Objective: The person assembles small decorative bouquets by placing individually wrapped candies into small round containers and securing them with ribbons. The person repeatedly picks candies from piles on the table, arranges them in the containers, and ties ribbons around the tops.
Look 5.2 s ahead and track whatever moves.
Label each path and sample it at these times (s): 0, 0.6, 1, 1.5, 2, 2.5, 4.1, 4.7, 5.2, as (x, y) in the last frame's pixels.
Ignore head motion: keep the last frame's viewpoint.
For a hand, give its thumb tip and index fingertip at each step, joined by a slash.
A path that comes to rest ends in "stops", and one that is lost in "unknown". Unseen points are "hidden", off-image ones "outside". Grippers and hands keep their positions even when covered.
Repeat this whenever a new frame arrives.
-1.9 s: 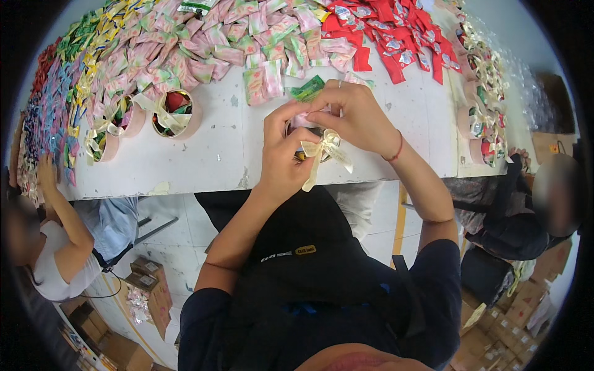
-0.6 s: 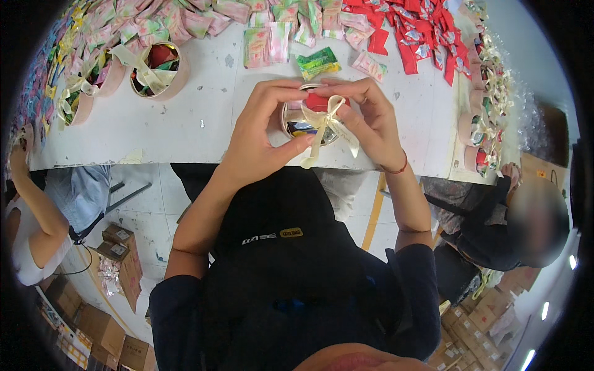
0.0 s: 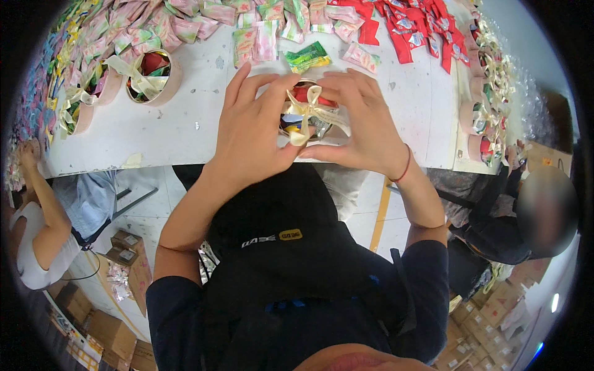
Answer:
round pink container with cream bow: (306, 111) (301, 107) (299, 105) (327, 111) (383, 108) (381, 108) (374, 136) (452, 117) (451, 112)
green and yellow candy packet: (307, 58) (307, 58) (307, 58) (308, 57) (297, 60) (295, 87) (340, 112) hidden hidden
round pink container with cream bow: (154, 77) (154, 77) (154, 77) (154, 77) (154, 77) (154, 77) (154, 77) (154, 77) (209, 88)
left hand: (307, 128)/(303, 80) (297, 113)/(294, 91) (296, 104)/(299, 82) (295, 81)/(301, 56) (288, 47)/(296, 37) (304, 100)/(301, 74) (341, 115)/(348, 95) (149, 107)/(110, 91) (230, 112)/(169, 81)
right hand: (309, 145)/(320, 83) (309, 144)/(327, 89) (324, 126)/(330, 106) (314, 142)/(363, 75) (362, 122)/(423, 90) (381, 134)/(409, 97) (361, 157)/(398, 112) (456, 125)/(482, 129) (239, 59)/(244, 42)

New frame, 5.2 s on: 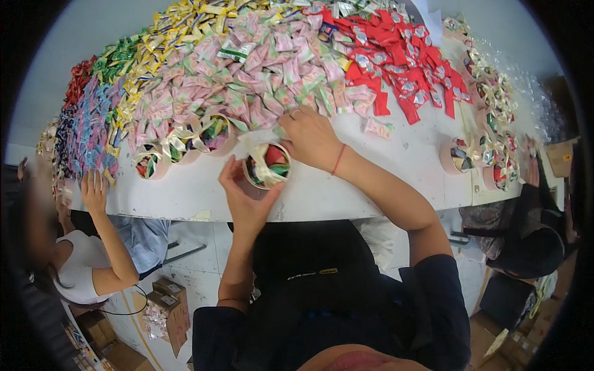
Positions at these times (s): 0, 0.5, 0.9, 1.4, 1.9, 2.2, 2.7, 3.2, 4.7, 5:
round pink container with cream bow: (266, 165) (290, 161) (290, 161) (290, 161) (290, 161) (290, 161) (290, 161) (290, 161) (312, 166) (312, 166)
yellow and blue candy packet: hidden hidden hidden hidden (346, 21) (353, 58) (251, 162) (254, 145) (296, 172) (293, 176)
white and green candy packet: hidden hidden hidden hidden (349, 29) (368, 61) (339, 141) (329, 129) (316, 147) (310, 151)
red candy packet: hidden hidden hidden hidden hidden (385, 83) (358, 153) (346, 143) hidden (333, 135)
left hand: (282, 183)/(233, 156) (220, 17)/(216, 17) (231, 2)/(218, 2) outside (358, 38)/(342, 27) (371, 75)/(359, 58) (265, 175)/(254, 147) (267, 148)/(267, 132) (306, 191)/(302, 164) (307, 195)/(304, 164)
right hand: (285, 140)/(287, 126) (377, 97)/(373, 85) (413, 87)/(409, 84) (374, 102)/(371, 86) (394, 77)/(390, 69) (383, 84)/(373, 80) (335, 152)/(337, 147) (322, 141)/(334, 128) (316, 154)/(321, 145) (318, 149)/(319, 140)

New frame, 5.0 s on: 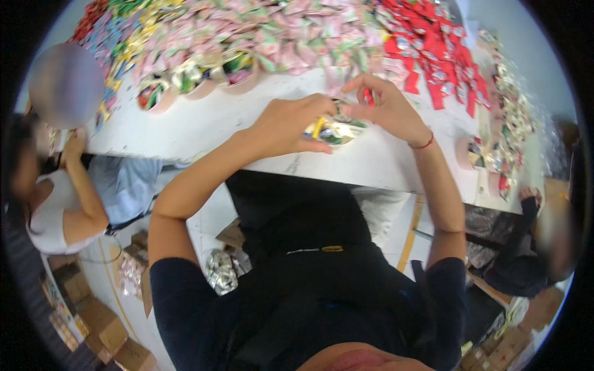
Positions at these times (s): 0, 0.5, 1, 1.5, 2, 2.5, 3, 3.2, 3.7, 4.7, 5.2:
round pink container with cream bow: (338, 123) (338, 119) (336, 121) (332, 114) (337, 108) (332, 115) (334, 113) (333, 114) (334, 112) (336, 119) (340, 120)
yellow and blue candy packet: (316, 129) (316, 129) (318, 129) (315, 126) (315, 109) (296, 107) (316, 105) (307, 106) (314, 108) (318, 117) (322, 122)
red candy packet: (368, 96) (358, 105) (352, 112) (340, 98) (347, 97) hidden hidden hidden hidden hidden hidden
pink and green candy packet: hidden (336, 78) (336, 78) (336, 78) (368, 72) (343, 89) hidden hidden hidden hidden hidden
left hand: (326, 153)/(331, 119) (327, 151)/(332, 116) (333, 152)/(331, 118) (335, 149)/(335, 102) (331, 123)/(322, 86) (301, 118)/(299, 102) (316, 112)/(314, 101) (315, 108)/(311, 97) (313, 112)/(319, 96) (314, 113)/(317, 109) (319, 117)/(318, 112)
right hand: (351, 106)/(351, 99) (346, 79)/(366, 91) (362, 124)/(360, 113) (348, 108)/(346, 106) (364, 78)/(361, 52) (350, 96)/(343, 78) (340, 125)/(337, 110) (335, 121)/(336, 103) (334, 101)/(333, 95) (345, 121)/(339, 110) (343, 127)/(343, 120)

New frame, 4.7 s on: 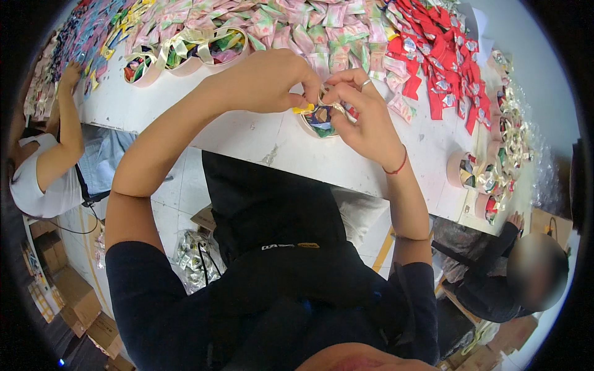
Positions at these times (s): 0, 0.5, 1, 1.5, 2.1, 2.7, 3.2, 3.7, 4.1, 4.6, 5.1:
round pink container with cream bow: (322, 113) (324, 116) (328, 123) (328, 119) (341, 144) (340, 146) (341, 142) (333, 160) (459, 220) (481, 197) (488, 193)
yellow and blue candy packet: (303, 109) (306, 114) (316, 116) (319, 106) hidden hidden hidden hidden hidden hidden hidden
left hand: (300, 104)/(304, 100) (304, 109)/(303, 103) (312, 109)/(322, 94) (322, 118)/(334, 94) (328, 133)/(331, 125) (326, 134)/(337, 119) (345, 137)/(350, 115) (341, 157)/(356, 133) (306, 132)/(309, 122) (268, 121)/(270, 115) outside
right hand: (331, 116)/(326, 103) (329, 122)/(329, 115) (335, 128)/(336, 126) (339, 129)/(339, 107) (335, 169)/(351, 123) (340, 172)/(368, 114) (344, 165)/(362, 108) (322, 188)/(375, 130) (442, 216)/(481, 221) (470, 185)/(502, 199) (450, 126)/(483, 127)

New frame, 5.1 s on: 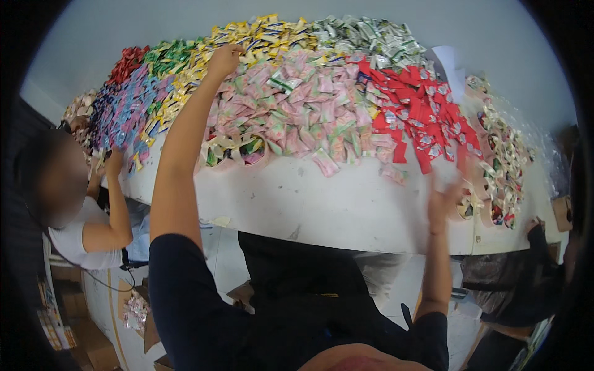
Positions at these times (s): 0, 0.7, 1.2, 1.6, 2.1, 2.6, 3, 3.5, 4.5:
round pink container with cream bow: (251, 151) (251, 151) (251, 151) (251, 151) (251, 151) (251, 151) (251, 155) (282, 183) (308, 190)
yellow and blue candy packet: hidden hidden hidden (350, 52) (357, 56) (309, 104) (259, 161) (268, 210) (305, 196)
white and green candy packet: hidden hidden (313, 37) (360, 56) (366, 56) (360, 100) (350, 148) (332, 219) hidden
red candy packet: hidden hidden hidden hidden (377, 67) (377, 112) (374, 166) (344, 219) (333, 200)
pink and green candy packet: hidden hidden hidden hidden hidden hidden (319, 226) (334, 220) hidden
dark blue candy packet: hidden hidden hidden hidden hidden hidden hidden (271, 165) (309, 168)
left hand: (229, 57)/(234, 52) (256, 64)/(242, 62) (319, 44)/(303, 42) (357, 66)/(354, 53) (373, 74)/(354, 64) (350, 138)/(344, 130) (272, 157)/(265, 147) (285, 203)/(277, 198) (298, 192)/(300, 166)
right hand: (432, 170)/(460, 157) (333, 169)/(331, 152) (331, 180)/(324, 167) (329, 182)/(327, 166) (351, 151)/(367, 132) (344, 163)/(342, 141) (346, 160)/(347, 165) (330, 229)/(329, 218) (331, 201)/(325, 194)

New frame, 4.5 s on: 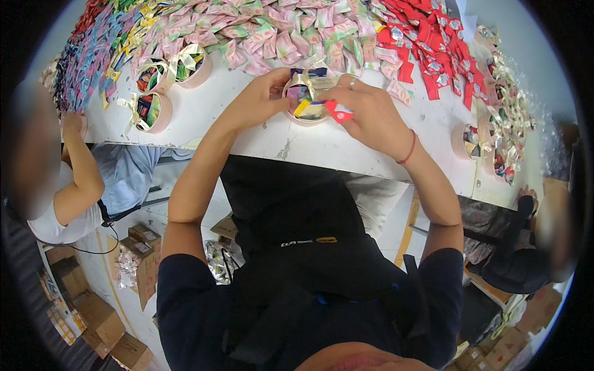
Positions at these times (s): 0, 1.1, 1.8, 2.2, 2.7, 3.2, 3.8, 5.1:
round pink container with cream bow: (307, 99) (314, 103) (323, 106) (333, 106) (329, 107) (339, 111) (334, 108) (340, 114)
yellow and blue candy packet: (302, 108) (300, 86) hidden hidden hidden hidden hidden hidden
white and green candy packet: hidden hidden hidden hidden hidden hidden (389, 114) (344, 122)
red candy packet: (339, 111) (312, 118) (341, 106) (371, 113) (365, 101) (376, 128) (385, 69) hidden
pink and green candy packet: hidden hidden (321, 98) (330, 117) (330, 116) (340, 120) (341, 114) hidden
dark blue candy packet: (310, 73) (310, 74) (318, 75) (324, 75) (325, 74) (354, 87) hidden (359, 85)
left hand: (294, 102)/(297, 74) (298, 94)/(294, 85) (307, 108)/(303, 92) (320, 115)/(319, 106) (318, 112)/(318, 88) (327, 110)/(327, 98) (331, 113)/(336, 85) (338, 100)/(338, 83)
right hand: (336, 112)/(329, 103) (327, 117)/(311, 112) (317, 117)/(321, 86) (352, 115)/(344, 95) (348, 99)/(335, 79) (359, 120)/(359, 115) (373, 73)/(361, 75) (345, 111)/(356, 100)

